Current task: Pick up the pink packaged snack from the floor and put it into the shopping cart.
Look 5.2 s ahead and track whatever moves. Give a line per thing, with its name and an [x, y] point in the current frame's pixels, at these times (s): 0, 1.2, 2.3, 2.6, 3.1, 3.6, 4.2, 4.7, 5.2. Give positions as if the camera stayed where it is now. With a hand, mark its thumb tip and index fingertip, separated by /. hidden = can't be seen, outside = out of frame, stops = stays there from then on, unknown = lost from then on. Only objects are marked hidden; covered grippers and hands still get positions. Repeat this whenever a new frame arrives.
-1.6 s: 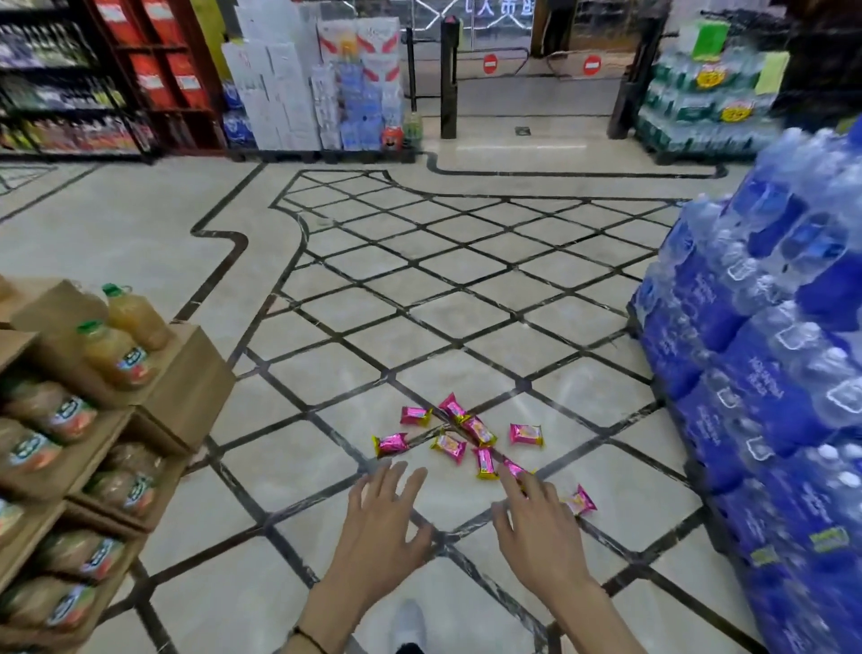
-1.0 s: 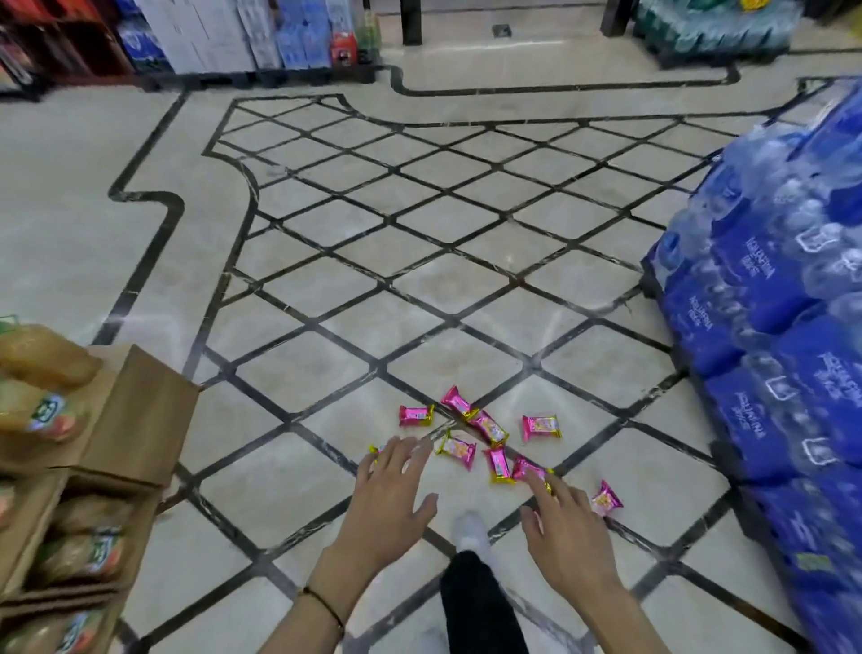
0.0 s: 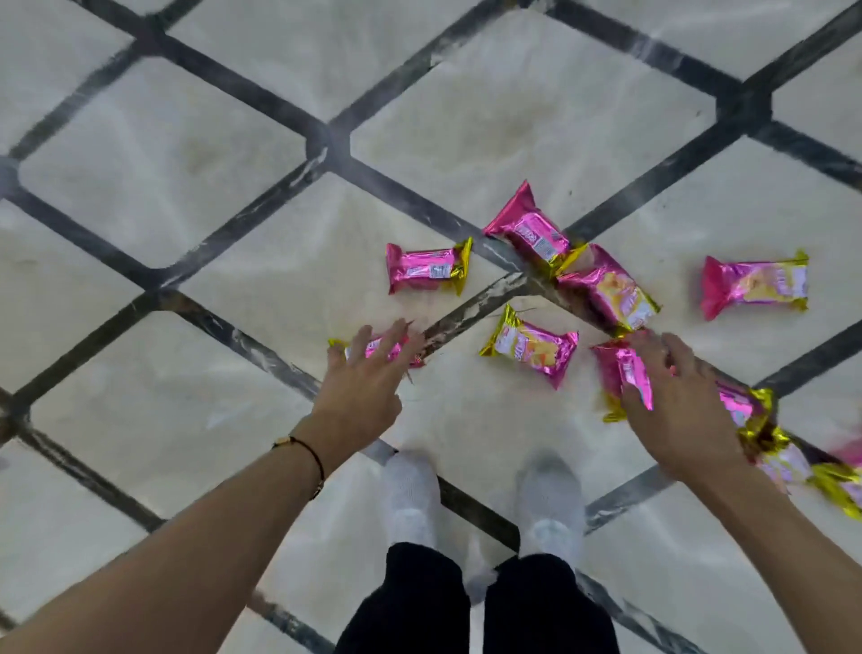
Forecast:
pink and gold snack packet: [377, 351] [315, 331] hidden hidden hidden hidden hidden hidden hidden
pink and gold snack packet: [625, 378] [705, 375] hidden hidden hidden hidden hidden hidden hidden
left hand: [380, 411]/[408, 339] [377, 370]/[356, 233] unknown
right hand: [630, 386]/[637, 342] [692, 421]/[728, 294] unknown

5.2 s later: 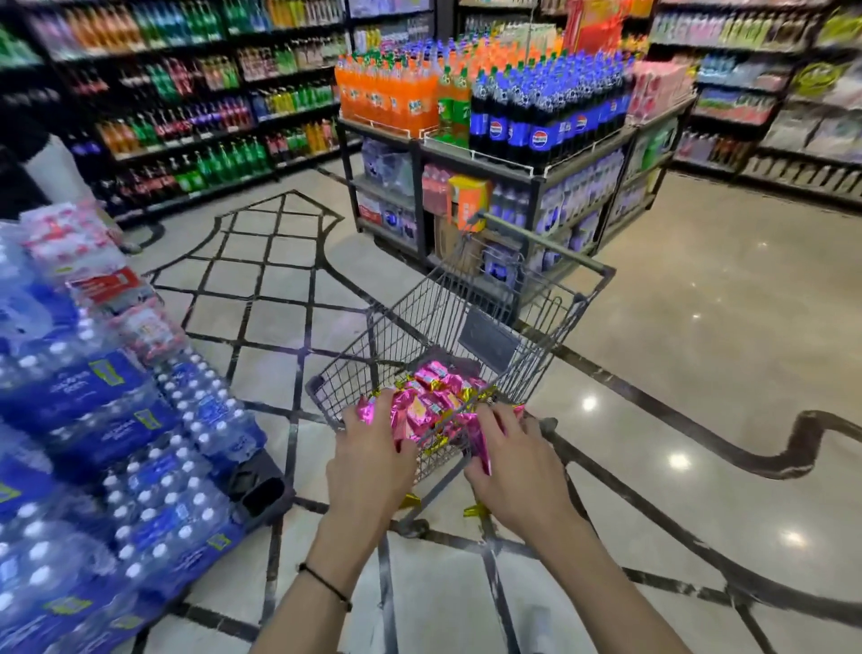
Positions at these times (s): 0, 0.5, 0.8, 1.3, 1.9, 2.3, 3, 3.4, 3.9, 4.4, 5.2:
pink and gold snack packet: [381, 418] [417, 350] [402, 338] [381, 343] [383, 402] [386, 408] [384, 370] hidden hidden hidden hidden
pink and gold snack packet: [481, 434] [491, 342] [469, 324] [441, 324] [413, 371] [408, 374] [399, 338] hidden hidden hidden hidden
left hand: [405, 436]/[386, 387] [437, 364]/[411, 333] [421, 350]/[397, 330] [402, 354]/[379, 339] [399, 405]/[378, 395] [400, 410]/[378, 401] [391, 376]/[372, 377] [381, 481]/[351, 494] outside outside unknown
right hand: [469, 454]/[477, 407] [489, 355]/[482, 321] [469, 333]/[461, 308] [440, 329]/[434, 316] [413, 376]/[408, 362] [405, 378]/[401, 366] [400, 342]/[392, 336] [375, 400]/[354, 397] outside outside unknown

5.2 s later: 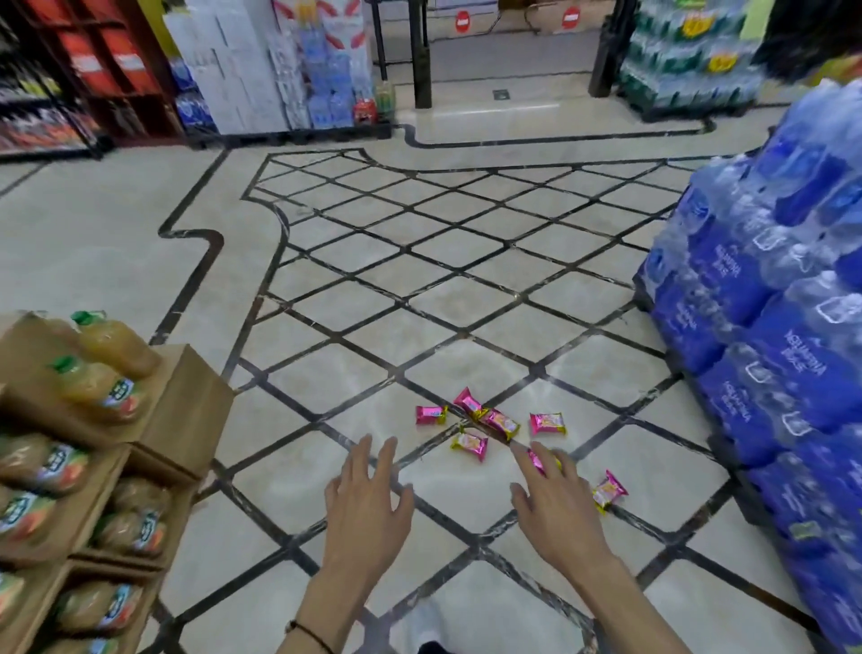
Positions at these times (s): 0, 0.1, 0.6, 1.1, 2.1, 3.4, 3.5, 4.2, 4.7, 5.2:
pink and gold snack packet: [431, 414] [431, 414] [431, 414] [431, 414] [438, 413] [445, 270] [449, 257] [520, 251] [624, 436] outside
pink and gold snack packet: [469, 442] [469, 442] [469, 442] [469, 442] [470, 445] [535, 307] [549, 297] [598, 356] outside hidden
left hand: [408, 485]/[394, 441] [401, 447]/[388, 406] [440, 326]/[434, 303] [444, 357]/[448, 340] [430, 425]/[448, 411] [451, 284]/[451, 261] [454, 275]/[453, 250] [521, 277]/[540, 245] [610, 470]/[672, 444] outside
right hand: [515, 486]/[515, 449] [501, 461]/[503, 428] [487, 370]/[489, 346] [480, 374]/[481, 357] [472, 455]/[459, 434] [524, 300]/[543, 289] [535, 295]/[556, 282] [580, 345]/[627, 344] [632, 643]/outside unknown

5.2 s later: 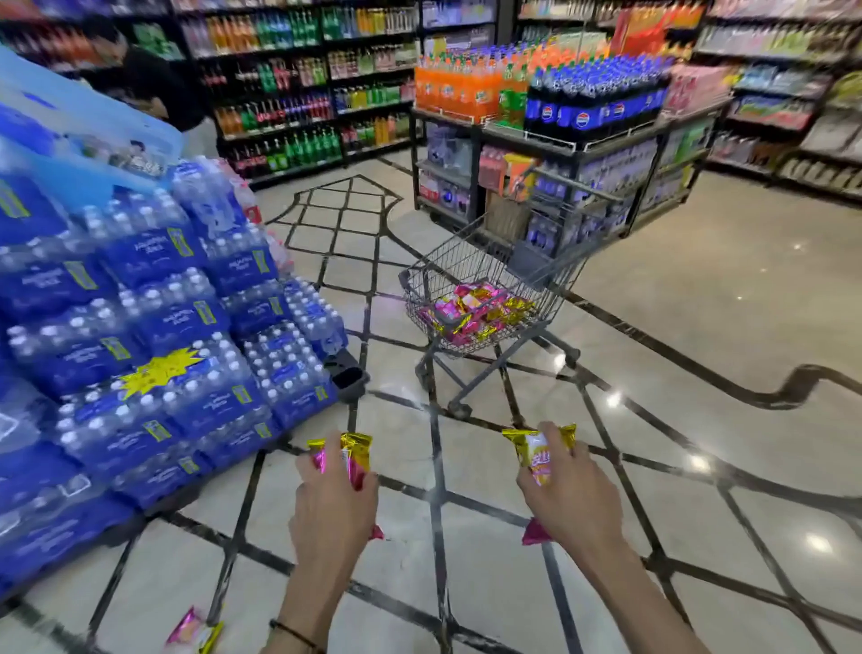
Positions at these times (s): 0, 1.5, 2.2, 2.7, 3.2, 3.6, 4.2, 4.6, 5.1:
pink and gold snack packet: [343, 461] [489, 227] [459, 233] [457, 280] [457, 290] [465, 262] hidden hidden hidden
pink and gold snack packet: [541, 461] [533, 216] [506, 232] [496, 282] [490, 286] [491, 259] hidden hidden hidden
left hand: [370, 470]/[336, 429] [500, 233]/[479, 216] [470, 233]/[452, 226] [468, 282]/[451, 275] [468, 291]/[449, 285] [469, 260]/[457, 262] [456, 259]/[437, 260] [492, 341]/[472, 356] [459, 429]/[434, 459]
right hand: [525, 467]/[543, 425] [528, 218]/[526, 207] [501, 232]/[500, 228] [496, 284]/[492, 278] [488, 291]/[485, 280] [496, 260]/[487, 254] [459, 238]/[441, 239] [461, 298]/[436, 293] [404, 377]/[376, 379]

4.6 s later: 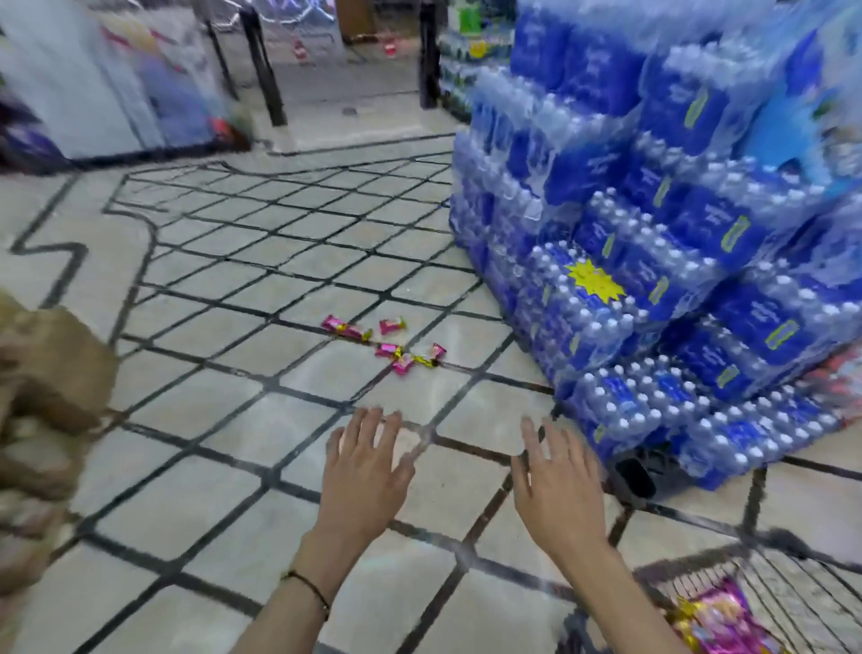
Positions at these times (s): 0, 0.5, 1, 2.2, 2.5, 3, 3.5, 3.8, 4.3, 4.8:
pink and gold snack packet: [356, 333] [356, 333] [356, 333] [356, 333] [356, 333] [356, 333] [363, 334] [365, 322] [355, 246] [340, 182]
pink and gold snack packet: [403, 363] [403, 363] [403, 363] [403, 363] [403, 363] [403, 363] [408, 361] [404, 343] [401, 252] [403, 191]
left hand: [405, 456]/[395, 423] [320, 374]/[317, 356] [323, 292]/[318, 278] [342, 254]/[349, 248] [345, 286]/[355, 280] [355, 335]/[373, 327] [357, 336]/[374, 331] [359, 327]/[371, 315] [357, 250]/[358, 234] [342, 188]/[342, 168]
right hand: [517, 463]/[529, 425] [420, 369]/[427, 345] [399, 289]/[405, 270] [389, 259]/[398, 255] [394, 294]/[401, 292] [399, 350]/[408, 344] [405, 362]/[411, 355] [400, 345]/[409, 338] [400, 253]/[409, 248] [402, 195]/[411, 185]

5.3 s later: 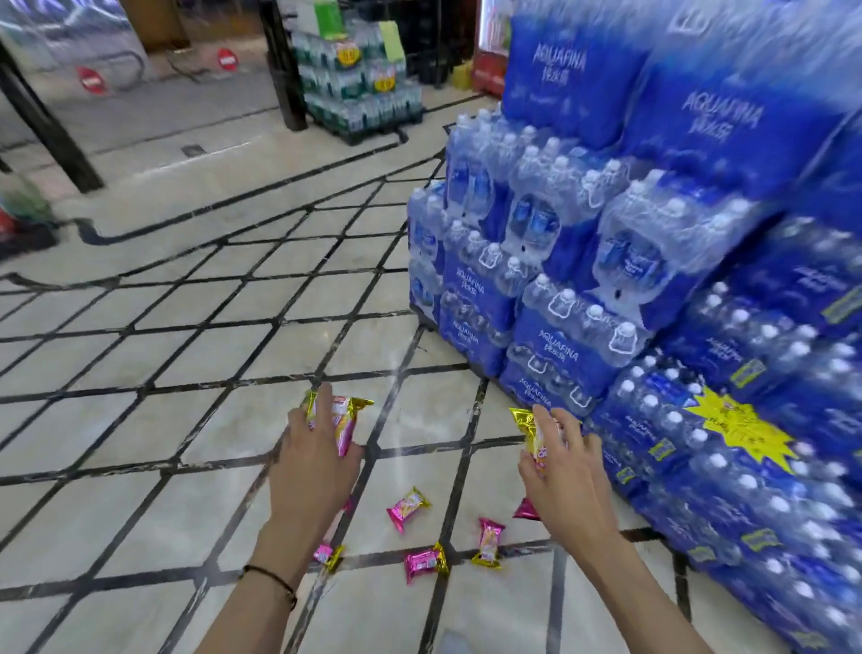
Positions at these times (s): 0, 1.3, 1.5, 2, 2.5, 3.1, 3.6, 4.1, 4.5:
pink and gold snack packet: [334, 419] hidden hidden hidden hidden hidden outside outside outside
pink and gold snack packet: [535, 445] hidden hidden hidden hidden hidden outside outside hidden
left hand: [355, 444]/[324, 384] outside unknown

